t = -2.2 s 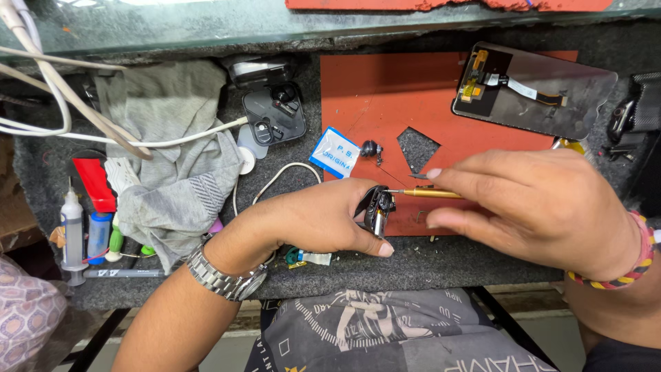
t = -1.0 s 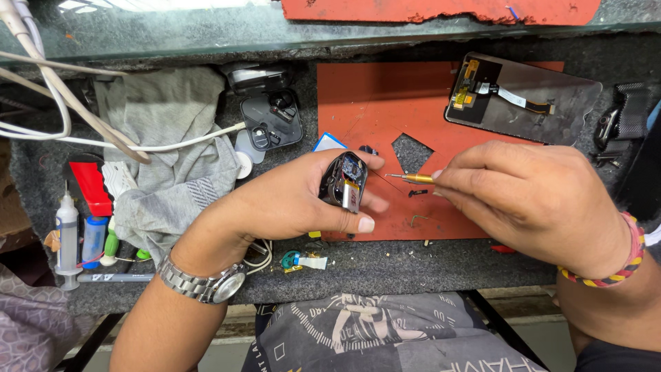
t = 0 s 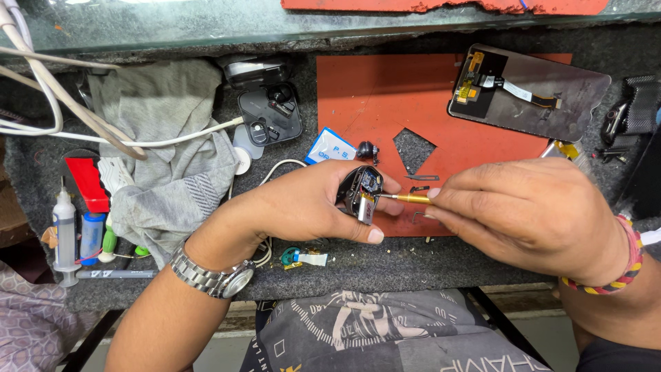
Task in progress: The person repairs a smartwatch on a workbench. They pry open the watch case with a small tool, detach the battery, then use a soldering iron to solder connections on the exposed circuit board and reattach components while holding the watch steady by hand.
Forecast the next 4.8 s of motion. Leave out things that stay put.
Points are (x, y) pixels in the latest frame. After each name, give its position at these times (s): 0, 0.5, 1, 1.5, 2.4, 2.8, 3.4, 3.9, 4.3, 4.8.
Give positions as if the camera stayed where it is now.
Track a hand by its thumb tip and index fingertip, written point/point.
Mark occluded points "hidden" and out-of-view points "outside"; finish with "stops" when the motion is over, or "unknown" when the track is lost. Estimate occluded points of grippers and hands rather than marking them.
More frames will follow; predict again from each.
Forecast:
gold precision screwdriver: (419, 199) (428, 197) (417, 202) (413, 198) (413, 196) (403, 194) (405, 197) (429, 198) (406, 194) (406, 195)
left hand: (375, 241)/(392, 195) (380, 238)/(386, 201) (381, 242)/(392, 207) (379, 236)/(399, 197) (375, 233)/(376, 210) (376, 231)/(382, 205) (377, 232)/(364, 217) (373, 227)/(362, 207) (377, 230)/(372, 210) (378, 231)/(369, 211)
right hand: (441, 214)/(441, 197) (437, 212)/(431, 188) (430, 228)/(431, 194) (421, 222)/(418, 186) (419, 217)/(418, 187) (433, 214)/(413, 190) (427, 220)/(417, 193) (434, 219)/(411, 196) (424, 217)/(419, 188) (418, 214)/(420, 189)

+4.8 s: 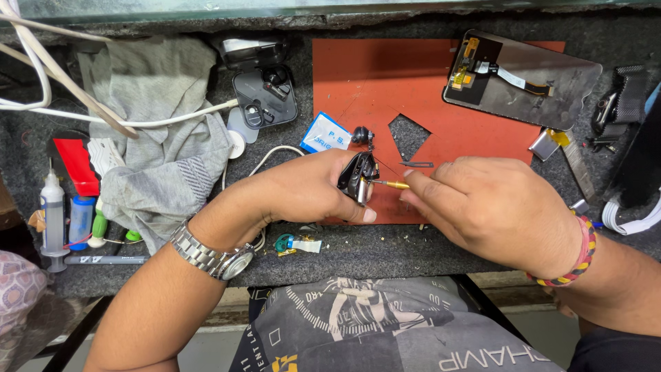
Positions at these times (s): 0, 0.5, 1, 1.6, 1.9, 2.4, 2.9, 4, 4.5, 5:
left hand: (372, 222)/(363, 203) (370, 220)/(363, 200) (368, 219)/(358, 200) (371, 220)/(370, 198) (370, 224)/(364, 202) (372, 221)/(362, 199) (374, 223)/(361, 204) (374, 232)/(381, 206) (370, 228)/(361, 207) (369, 228)/(355, 208)
right hand: (412, 205)/(415, 181) (413, 206)/(408, 180) (416, 204)/(409, 179) (422, 209)/(412, 182) (408, 206)/(422, 190) (420, 212)/(401, 187) (410, 201)/(413, 181) (420, 209)/(418, 189) (419, 209)/(406, 191) (409, 207)/(418, 188)

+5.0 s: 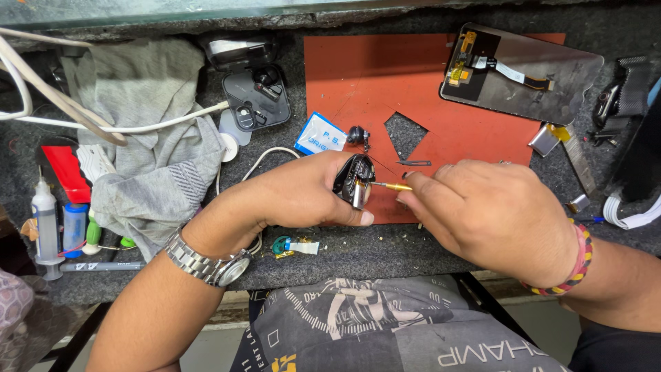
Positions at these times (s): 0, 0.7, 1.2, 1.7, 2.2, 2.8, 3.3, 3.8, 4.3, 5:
black opened smartwatch: (355, 181) (355, 177) (356, 176) (358, 177) (357, 173) (358, 176) (357, 178) (366, 183) (371, 179) (377, 182)
gold precision screwdriver: (403, 188) (397, 184) (406, 184) (407, 185) (393, 181) (406, 182) (409, 183) (420, 179) (435, 169) (437, 170)
left hand: (369, 225)/(354, 205) (369, 221)/(357, 204) (371, 221)/(363, 199) (372, 222)/(368, 198) (373, 219)/(364, 200) (372, 221)/(371, 196) (373, 224)/(379, 196) (386, 228)/(376, 187) (397, 220)/(394, 169) (397, 220)/(407, 171)
right hand: (409, 204)/(417, 184) (410, 202)/(408, 177) (405, 200)/(411, 172) (409, 199)/(414, 175) (419, 197)/(407, 186) (413, 195)/(417, 178) (409, 201)/(416, 170) (433, 191)/(427, 169) (452, 182)/(451, 161) (453, 182)/(453, 163)

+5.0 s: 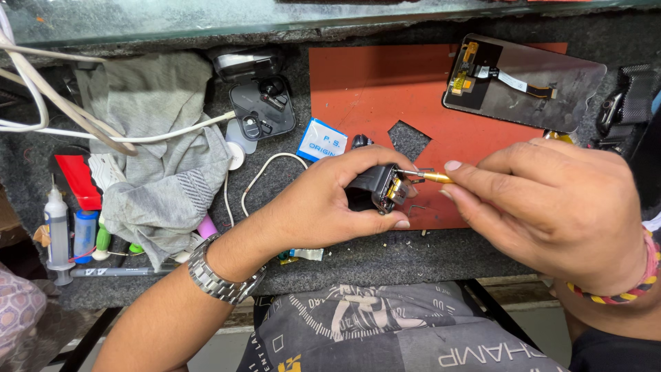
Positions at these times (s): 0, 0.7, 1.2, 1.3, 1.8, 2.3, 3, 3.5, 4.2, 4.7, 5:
black opened smartwatch: (380, 188) (380, 187) (378, 181) (378, 183) (395, 204) (395, 213) (393, 210) (393, 207) (390, 182) (391, 168) (392, 172)
gold precision screwdriver: (440, 178) (441, 178) (464, 142) (454, 142) (433, 143) stops
left hand: (400, 226)/(410, 177) (402, 226)/(411, 176) (405, 225)/(398, 174) (404, 227)/(397, 174) (407, 251)/(418, 197) (405, 262)/(404, 218) (409, 256)/(407, 219) (405, 249)/(404, 207) (407, 230)/(404, 184) (414, 216)/(417, 122) (417, 213)/(412, 129)
right hand: (456, 189)/(456, 169) (458, 192)/(458, 169) (471, 151)/(472, 134) (468, 144)/(467, 129) (423, 187)/(422, 172) (416, 213)/(413, 189) (413, 204)/(402, 186) (412, 203)/(400, 188) (426, 199)/(428, 175) (426, 179)/(438, 135) (428, 177)/(434, 136)

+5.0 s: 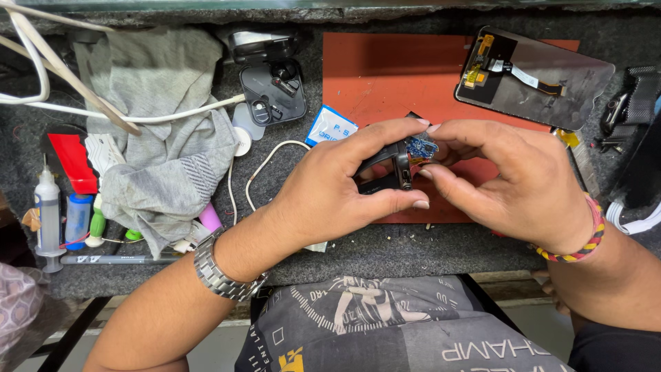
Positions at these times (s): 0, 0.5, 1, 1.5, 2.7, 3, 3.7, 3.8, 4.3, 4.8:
black opened smartwatch: (396, 166) (397, 166) (398, 168) (401, 168) (400, 166) (401, 167) (402, 161) (404, 156) (438, 135) (454, 142)
left hand: (420, 208)/(418, 123) (422, 207)/(415, 130) (425, 205)/(416, 131) (426, 202)/(413, 128) (423, 197)/(407, 128) (426, 202)/(412, 130) (433, 195)/(418, 126) (434, 191)/(420, 122) (459, 171)/(449, 102) (475, 169)/(457, 96)
right hand: (431, 172)/(440, 131) (429, 181)/(454, 145) (432, 179)/(461, 156) (435, 174)/(459, 154) (434, 173)/(461, 160) (438, 168)/(461, 159) (444, 171)/(448, 155) (452, 162)/(454, 149) (474, 92)/(482, 76) (22, 222)/outside

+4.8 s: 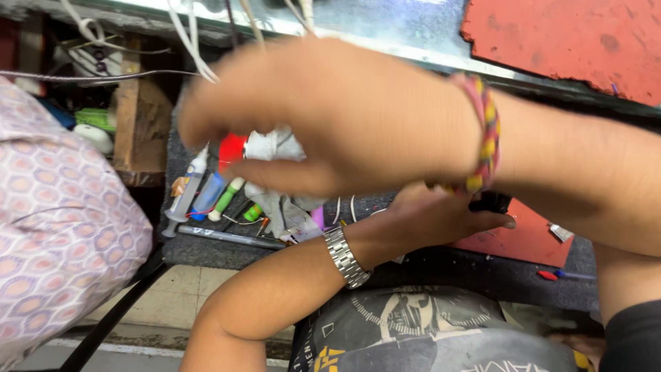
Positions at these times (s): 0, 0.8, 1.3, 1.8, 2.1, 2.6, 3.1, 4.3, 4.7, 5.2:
black opened smartwatch: (491, 202) (446, 196) (445, 204) (446, 204) (451, 198) (460, 190) (460, 192) stops
black corded soldering iron: hidden hidden hidden hidden hidden (324, 139) (374, 137) (520, 270) (519, 270) (515, 266)
left hand: (508, 228)/(497, 165) (466, 228)/(458, 174) (477, 235)/(466, 179) (475, 236)/(467, 182) (472, 228)/(464, 174) (479, 219)/(473, 165) (479, 218)/(479, 165) (479, 226)/(465, 173) (479, 224)/(470, 175) (480, 224)/(471, 176)
right hand: (235, 178)/(199, 145) (535, 183)/(536, 177) (466, 216)/(472, 203) (471, 211)/(471, 197) (501, 195)/(505, 179) (346, 263)/(310, 245) (353, 255)/(335, 233) (499, 263)/(530, 264) (493, 255)/(518, 260) (491, 263)/(503, 264)

